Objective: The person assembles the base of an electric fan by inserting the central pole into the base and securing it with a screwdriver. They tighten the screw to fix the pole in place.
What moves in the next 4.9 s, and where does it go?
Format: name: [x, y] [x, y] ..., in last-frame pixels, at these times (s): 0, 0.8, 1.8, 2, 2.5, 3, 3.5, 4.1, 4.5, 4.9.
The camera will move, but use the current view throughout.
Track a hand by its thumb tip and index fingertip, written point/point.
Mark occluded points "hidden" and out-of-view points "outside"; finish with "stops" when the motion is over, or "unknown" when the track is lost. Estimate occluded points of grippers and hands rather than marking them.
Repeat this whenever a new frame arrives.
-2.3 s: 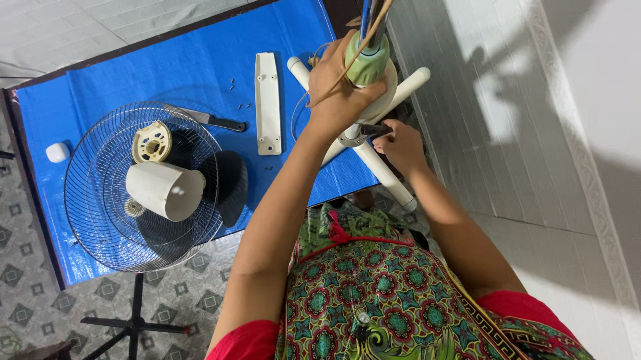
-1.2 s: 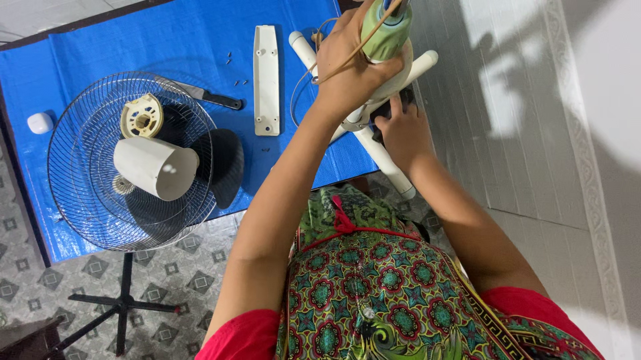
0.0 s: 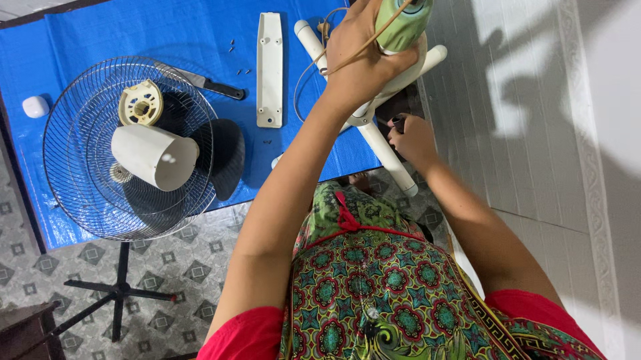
fan pole with green collar: [403, 24] [398, 24] [393, 24] [394, 23] [394, 30] [398, 36] [390, 40] [393, 34] [394, 30] [399, 29]
black T-handle screwdriver: [395, 124] [430, 143] hidden hidden hidden hidden hidden hidden hidden [414, 123]
left hand: [417, 43]/[400, 3] [410, 51]/outside [409, 53]/outside [412, 53]/outside [414, 60]/outside [424, 70]/[403, 9] [410, 64]/[410, 9] [413, 59]/[410, 3] [417, 55]/[413, 1] [417, 57]/outside
right hand: [392, 131]/[392, 129] [442, 134]/[437, 137] [377, 127]/[381, 125] [372, 126]/[377, 123] [377, 125]/[429, 46] [372, 101]/[428, 18] [369, 105]/[428, 11] [381, 118]/[381, 113] [370, 125]/[370, 121] [368, 126]/[369, 122]

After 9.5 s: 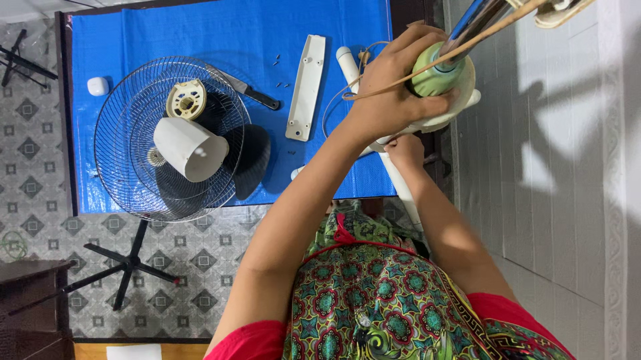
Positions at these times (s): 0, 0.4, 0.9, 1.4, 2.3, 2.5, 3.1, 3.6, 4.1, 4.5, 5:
left hand: [452, 99]/[450, 41] [451, 100]/[448, 40] [451, 100]/[451, 39] [449, 101]/[448, 45] [449, 105]/[449, 47] [449, 106]/[450, 50] stops

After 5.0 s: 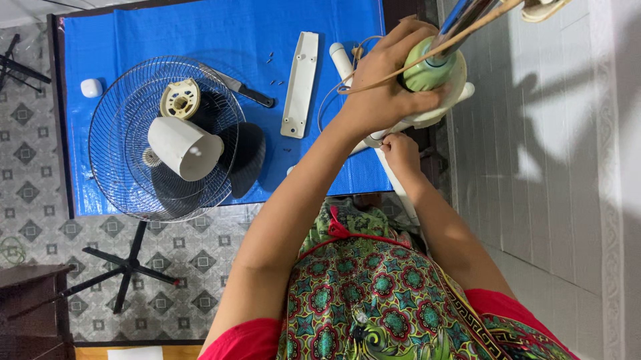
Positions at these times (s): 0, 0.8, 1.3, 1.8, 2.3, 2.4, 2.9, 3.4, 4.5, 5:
fan pole with green collar: [428, 65] [422, 68] [426, 47] [427, 38] [422, 60] stops
left hand: [442, 95]/[442, 39] [436, 96]/[436, 40] [439, 80]/[441, 10] [441, 72]/[440, 9] [438, 92]/[437, 31] [436, 93]/[436, 35] [433, 88]/[431, 31] stops
right hand: [382, 146]/[385, 144] [404, 126]/[409, 122] [393, 60]/[399, 36] [392, 65]/[401, 35] [389, 105]/[399, 77] [388, 106]/[395, 82] [378, 105]/[385, 74] [369, 106]/[374, 69] [353, 105]/[362, 65] [373, 120]/[376, 72]

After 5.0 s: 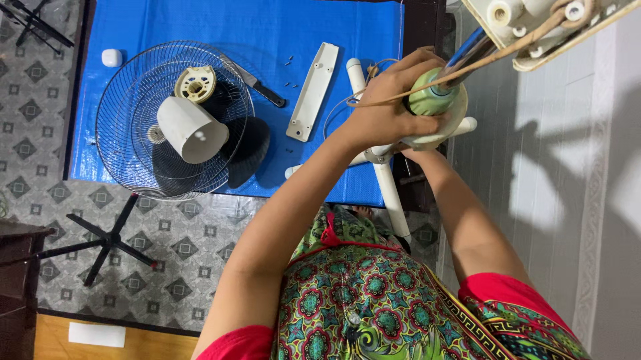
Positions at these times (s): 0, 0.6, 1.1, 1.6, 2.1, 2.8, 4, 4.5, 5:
fan pole with green collar: [433, 92] [432, 92] [437, 93] [436, 94] [435, 95] [440, 98] [435, 118] stops
left hand: [438, 123]/[446, 66] [443, 123]/[448, 67] [446, 125]/[453, 71] [443, 124]/[451, 72] [444, 126]/[452, 75] [448, 130]/[459, 77] [449, 146]/[464, 104] [447, 150]/[463, 109] [448, 150]/[462, 110]
right hand: [380, 143]/[389, 99] [374, 125]/[387, 90] [368, 122]/[379, 87] [375, 125]/[388, 92] [375, 131]/[389, 97] [382, 124]/[393, 98] [386, 143]/[386, 141] [384, 143]/[381, 139] [382, 144]/[379, 140]

